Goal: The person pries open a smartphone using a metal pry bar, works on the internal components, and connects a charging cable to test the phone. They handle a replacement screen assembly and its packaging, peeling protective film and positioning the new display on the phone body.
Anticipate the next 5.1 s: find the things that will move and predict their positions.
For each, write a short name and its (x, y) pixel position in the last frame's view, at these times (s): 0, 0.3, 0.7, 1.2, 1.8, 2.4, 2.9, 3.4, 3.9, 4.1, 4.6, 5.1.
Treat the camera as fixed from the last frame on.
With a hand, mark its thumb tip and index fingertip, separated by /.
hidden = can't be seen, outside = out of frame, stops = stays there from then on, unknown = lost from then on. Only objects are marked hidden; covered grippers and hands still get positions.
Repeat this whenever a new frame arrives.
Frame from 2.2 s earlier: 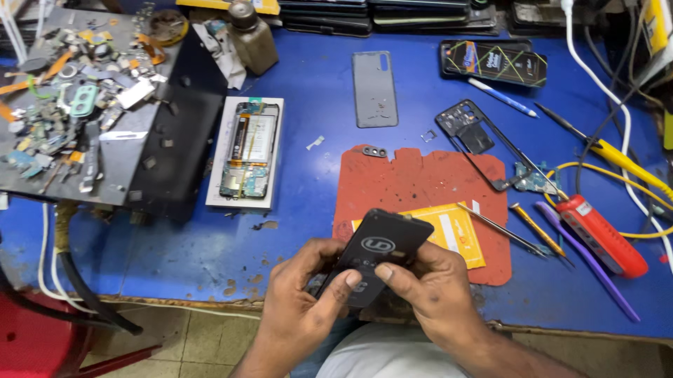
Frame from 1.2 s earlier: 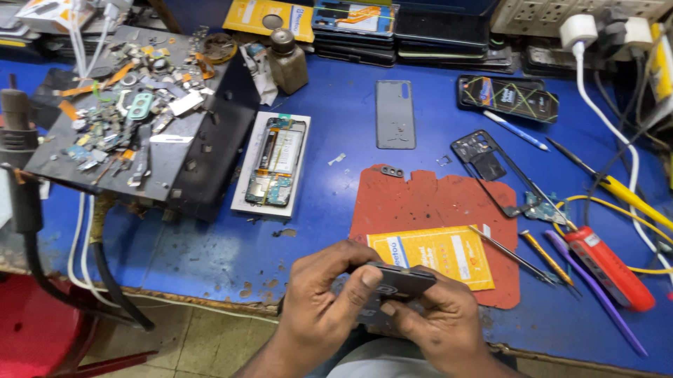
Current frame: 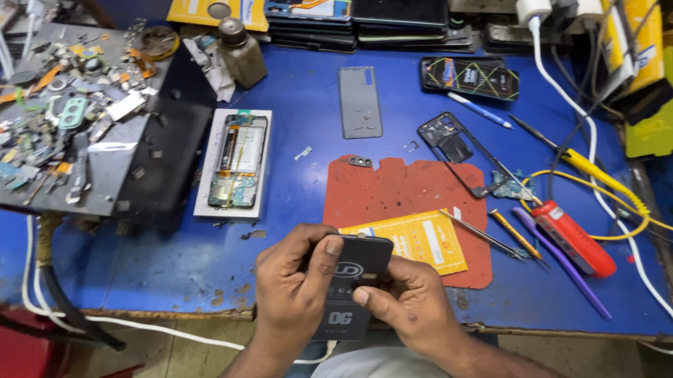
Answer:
smartphone body with exposed battery: (350, 286) (355, 283) (353, 284) (356, 282) (353, 293) (349, 300) (347, 297) (338, 295) (344, 283) (342, 283) (336, 281) (335, 282)
replacement screen with green backing: (348, 288) (353, 284) (350, 287) (355, 287) (353, 300) (349, 307) (346, 304) (338, 297) (344, 285) (342, 285) (336, 281) (335, 282)
white charging cable: (189, 336) (195, 329) (193, 327) (196, 325) (170, 324) (143, 323) (194, 324) (195, 331) stops
left hand: (335, 239)/(337, 244) (347, 255)/(343, 247) (358, 269)/(348, 262) (366, 276)/(349, 269) (355, 301)/(342, 291) (350, 309)/(335, 297) (353, 307)/(338, 295) (345, 281)/(330, 276) (351, 269)/(338, 267) (347, 270)/(338, 265) (339, 275)/(340, 254) (337, 275)/(339, 255)
right hand: (360, 294)/(349, 269) (363, 293)/(350, 267) (366, 293)/(355, 268) (393, 265)/(392, 250) (387, 300)/(386, 278) (385, 309)/(379, 289) (388, 296)/(382, 287) (348, 333)/(336, 301) (337, 325)/(330, 310) (338, 326)/(331, 311) (337, 321)/(333, 304) (341, 317)/(334, 298)

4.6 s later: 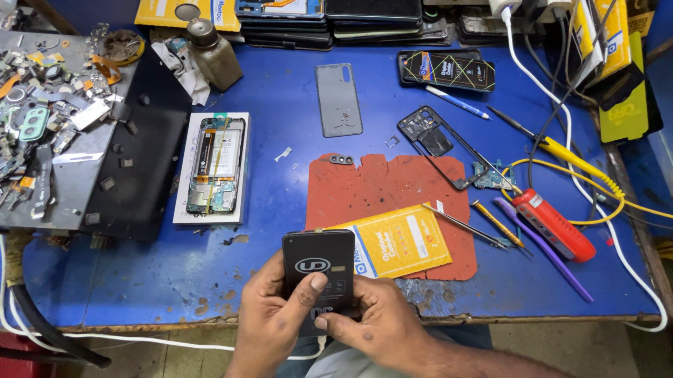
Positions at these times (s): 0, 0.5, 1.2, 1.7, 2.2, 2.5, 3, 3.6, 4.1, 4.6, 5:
replacement screen with green backing: (319, 282) (318, 284) (307, 283) stops
metal tweezers: (464, 227) (464, 227) (458, 220) (534, 218) (534, 227) (560, 241) (610, 246) (576, 299) (552, 305) (551, 303) (578, 293)
white charging cable: (173, 343) (176, 343) (194, 339) (196, 332) (200, 331) (319, 345) (205, 336) (223, 330) (310, 343) (309, 342) (305, 348)
left hand: (320, 277)/(321, 255) (319, 276)/(320, 256) (311, 264)/(314, 247) (306, 258)/(311, 244) (305, 261)/(309, 247) (304, 260)/(308, 246) (305, 262)/(308, 248) stops
right hand: (322, 322)/(318, 306) (326, 319)/(319, 300) (461, 236)/(466, 225) (524, 226)/(535, 211) (515, 240)/(524, 224) (532, 251)/(541, 236) (575, 261)/(581, 258) (535, 274)/(547, 278) (521, 279)/(536, 286) (520, 282)/(533, 285) (537, 279)/(545, 273)

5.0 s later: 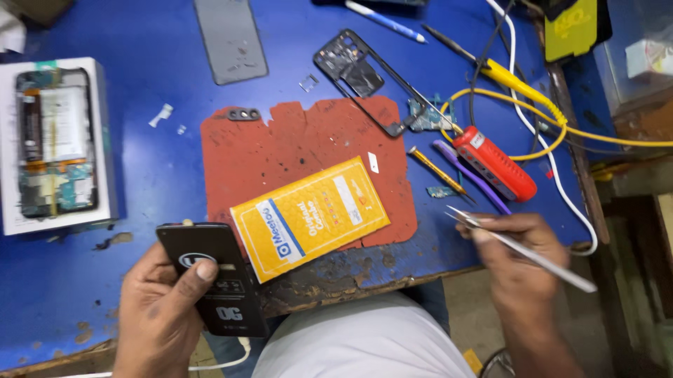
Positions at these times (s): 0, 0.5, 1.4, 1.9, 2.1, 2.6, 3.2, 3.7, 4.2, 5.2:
smartphone body with exposed battery: (213, 279) (216, 301) (206, 316) (209, 314) (210, 312) (206, 313) (202, 314) (194, 298) (212, 288) (251, 235)
replacement screen with green backing: (211, 279) (214, 301) (195, 318) (199, 316) (200, 314) (197, 315) (197, 314) (194, 298) (212, 288) (251, 235)
metal tweezers: (522, 250) (449, 242) (307, 313) (306, 315) (307, 321) (306, 328) (319, 317) (373, 253) (279, 277) (302, 236)
white charging cable: (216, 366) outside outside outside outside outside outside outside outside outside
left hand: (207, 266)/(209, 241) (203, 273)/(216, 234) (181, 272)/(220, 243) (185, 271)/(220, 244) (187, 269)/(219, 245) (182, 269)/(222, 237) (182, 272)/(215, 237) (192, 268)/(193, 237) (190, 275)/(186, 247) (224, 302)/(225, 293)
right hand: (478, 234)/(487, 227) (424, 255)/(422, 234) (263, 325)/(258, 310) (260, 327)/(256, 308) (259, 327)/(255, 311) (259, 319)/(244, 317) (276, 308)/(267, 303) (339, 253)/(326, 249) (247, 316)/(243, 300) (259, 272)/(253, 253)

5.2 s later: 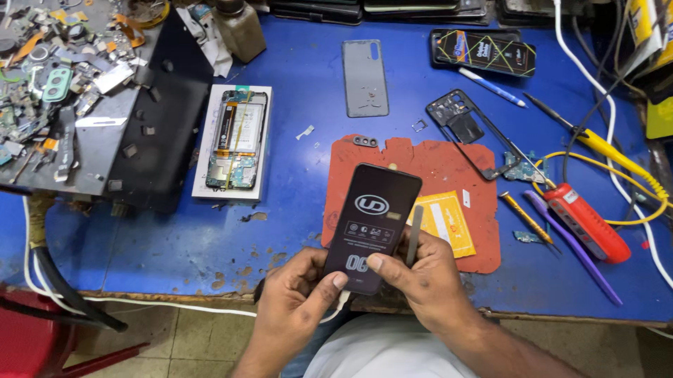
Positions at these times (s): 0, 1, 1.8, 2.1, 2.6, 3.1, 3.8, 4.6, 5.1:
smartphone body with exposed battery: (371, 230) (363, 269) (356, 277) (347, 281) (379, 225) (366, 219) (355, 227) stops
replacement screen with green backing: (371, 230) (362, 273) (354, 281) (347, 281) (379, 225) (366, 219) (355, 227) stops
metal tweezers: (413, 238) (405, 274) (402, 280) (399, 279) (427, 222) (393, 239) (385, 242) (386, 240) (389, 236)
white charging cable: (195, 308) (122, 315) (167, 315) (173, 319) (178, 316) (176, 313) (178, 312) (175, 309) (176, 307)
left hand: (341, 277)/(340, 272) (340, 263)/(334, 241) (339, 259)/(336, 246) (330, 246)/(331, 233) (326, 256)/(337, 235) (322, 258)/(333, 242) (321, 252)/(324, 215) (314, 242)/(330, 219) (312, 239)/(331, 221)
right hand: (374, 259)/(369, 244) (370, 286)/(363, 274) (365, 297)/(363, 283) (362, 298)/(361, 289) (390, 242)/(380, 228) (363, 270)/(361, 234) (362, 264)/(357, 243) (364, 256)/(357, 250) (368, 249)/(361, 256)

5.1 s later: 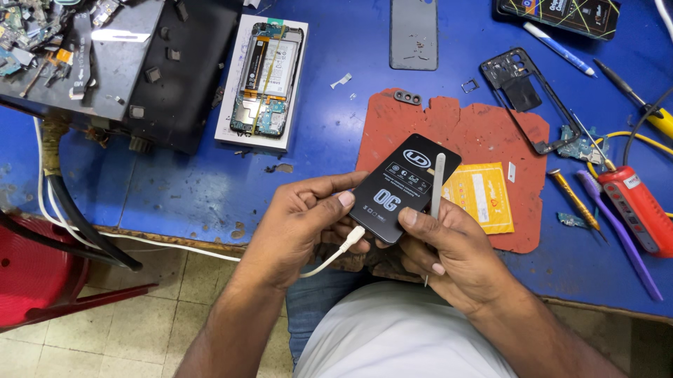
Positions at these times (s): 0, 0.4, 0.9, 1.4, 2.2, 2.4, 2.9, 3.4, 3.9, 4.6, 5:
smartphone body with exposed battery: (403, 189) (392, 190) (419, 179) (424, 182) (326, 184) (323, 183) (318, 183) (316, 184) (314, 177) (316, 180) (318, 180)
replacement screen with green backing: (403, 189) (392, 190) (419, 179) (424, 182) hidden hidden hidden hidden hidden hidden hidden
metal tweezers: (435, 202) (423, 210) (451, 198) (453, 210) (392, 254) (389, 254) (374, 291) (384, 289) (365, 288) (361, 293) (344, 299)
white charging cable: (200, 251) (206, 257) (167, 246) (346, 265) (174, 262) (173, 260) (174, 258) (174, 260) (172, 255) (189, 255) (192, 258)
left hand: (349, 195)/(369, 179) (377, 232)/(377, 179) (376, 241)/(375, 222) (391, 252)/(362, 185) (292, 241)/(351, 193) (290, 240)/(348, 191) (289, 234)/(345, 191) (285, 230)/(342, 191) (287, 215)/(334, 183) stops
right hand: (410, 213)/(399, 220) (394, 235)/(387, 204) (407, 217)/(404, 200) (406, 223)/(406, 202) (383, 256)/(379, 240) (378, 260)/(370, 238) (369, 257)/(361, 237) (372, 251)/(367, 234) (362, 240)/(368, 228) (354, 261)/(363, 247) (358, 254)/(359, 248)

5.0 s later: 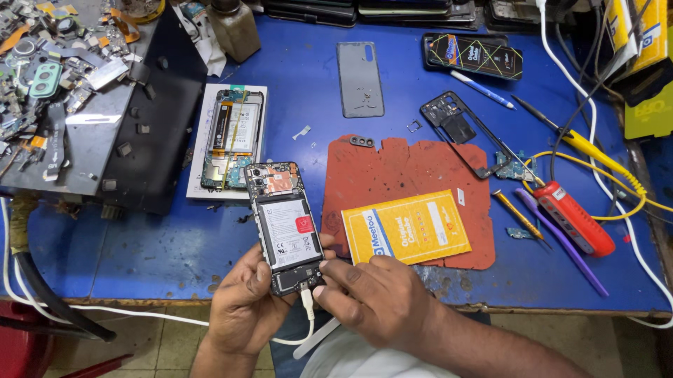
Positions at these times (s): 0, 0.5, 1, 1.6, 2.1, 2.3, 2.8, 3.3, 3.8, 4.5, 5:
smartphone body with exposed battery: (285, 228) (282, 227) (281, 232) (345, 236) (351, 233) (353, 236) (353, 232) (360, 236) (374, 236) (380, 222) (383, 214)
replacement screen with green backing: hidden hidden hidden (337, 231) (335, 231) (319, 231) (305, 221) (302, 215) (255, 175) (233, 153) (244, 147)
metal tweezers: (318, 337) (340, 315) (354, 264) (388, 230) (396, 227) (400, 224) (401, 218) (406, 229) (414, 234) hidden hidden
white charging cable: (168, 318) (171, 316) (174, 308) (182, 308) (172, 309) (158, 316) (164, 318) (163, 317) (147, 321) stops
left hand: (259, 263)/(303, 229) (268, 273)/(299, 228) (291, 295)/(301, 233) (352, 298)/(312, 214) (336, 297)/(307, 210) (310, 292)/(309, 214) (310, 284)/(316, 220) (302, 270)/(296, 213) (261, 208)/(256, 177) (216, 170)/(190, 152) (205, 164)/(202, 142)
right hand: (328, 292)/(325, 286) (331, 278)/(340, 255) (335, 263)/(338, 242) (336, 281)/(348, 200) (346, 278)/(359, 197) (355, 275)/(360, 198) (353, 255)/(365, 196) (356, 266)/(371, 202) (375, 267)/(380, 208) unknown

